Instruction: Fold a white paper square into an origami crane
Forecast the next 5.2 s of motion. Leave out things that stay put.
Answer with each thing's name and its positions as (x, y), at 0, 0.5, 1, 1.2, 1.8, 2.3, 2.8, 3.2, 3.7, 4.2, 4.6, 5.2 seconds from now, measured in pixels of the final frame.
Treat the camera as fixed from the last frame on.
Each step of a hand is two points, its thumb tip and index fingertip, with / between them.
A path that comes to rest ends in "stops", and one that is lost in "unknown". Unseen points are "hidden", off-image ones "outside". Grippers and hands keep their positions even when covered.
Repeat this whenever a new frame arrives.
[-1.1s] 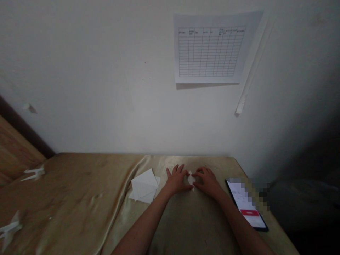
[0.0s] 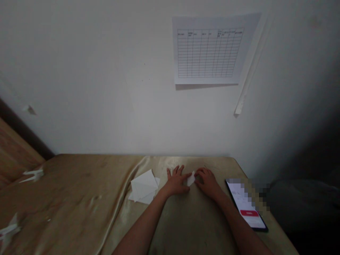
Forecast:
left hand: (189, 191)/(191, 174) (183, 183)/(187, 174) (188, 183)/(188, 175) stops
right hand: (197, 181)/(195, 175) (195, 180)/(193, 178) (194, 181)/(192, 180) (193, 181)/(191, 181) (193, 181)/(190, 181) (193, 180)/(191, 181) (192, 178)/(192, 179) stops

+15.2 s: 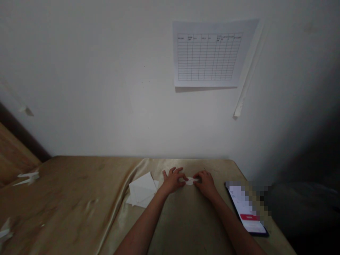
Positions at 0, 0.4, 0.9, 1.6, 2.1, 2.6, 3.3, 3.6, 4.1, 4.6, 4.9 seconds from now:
left hand: (185, 185)/(187, 181) (185, 185)/(187, 181) (187, 183)/(188, 177) (187, 184)/(189, 177) (188, 179)/(188, 171) (188, 180)/(189, 179) stops
right hand: (196, 182)/(194, 178) (197, 183)/(193, 178) (195, 180)/(192, 176) (193, 180)/(192, 180) (196, 176)/(194, 176) (194, 183)/(191, 185) (195, 183)/(192, 184) stops

